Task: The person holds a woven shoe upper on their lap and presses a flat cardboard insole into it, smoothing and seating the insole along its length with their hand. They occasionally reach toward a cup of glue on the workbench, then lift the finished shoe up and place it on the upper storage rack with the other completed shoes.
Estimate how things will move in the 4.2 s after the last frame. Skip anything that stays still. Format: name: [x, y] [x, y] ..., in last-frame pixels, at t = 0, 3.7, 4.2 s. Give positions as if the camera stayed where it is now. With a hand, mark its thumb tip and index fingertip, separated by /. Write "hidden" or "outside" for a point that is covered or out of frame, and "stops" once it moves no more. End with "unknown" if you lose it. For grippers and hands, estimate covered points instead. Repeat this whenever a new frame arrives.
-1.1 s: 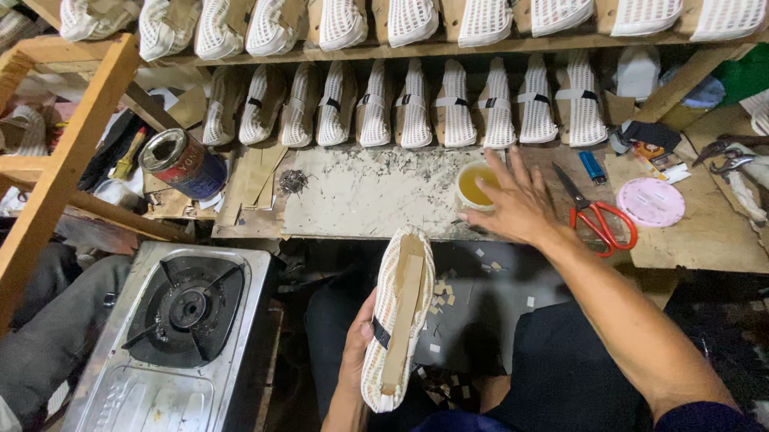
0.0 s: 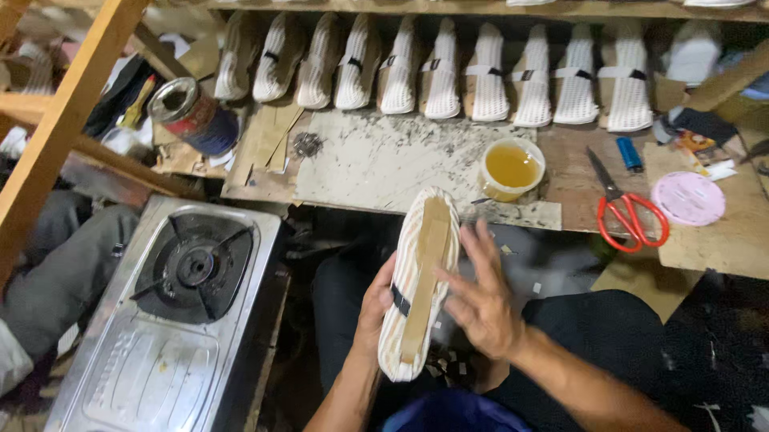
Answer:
white woven shoe with black strap: hidden outside [392, 300]
left hand: [387, 290]/[409, 249] outside [358, 299]/[392, 293]
right hand: [453, 301]/[434, 267] [468, 262]/[470, 254] [518, 228]/[529, 204]

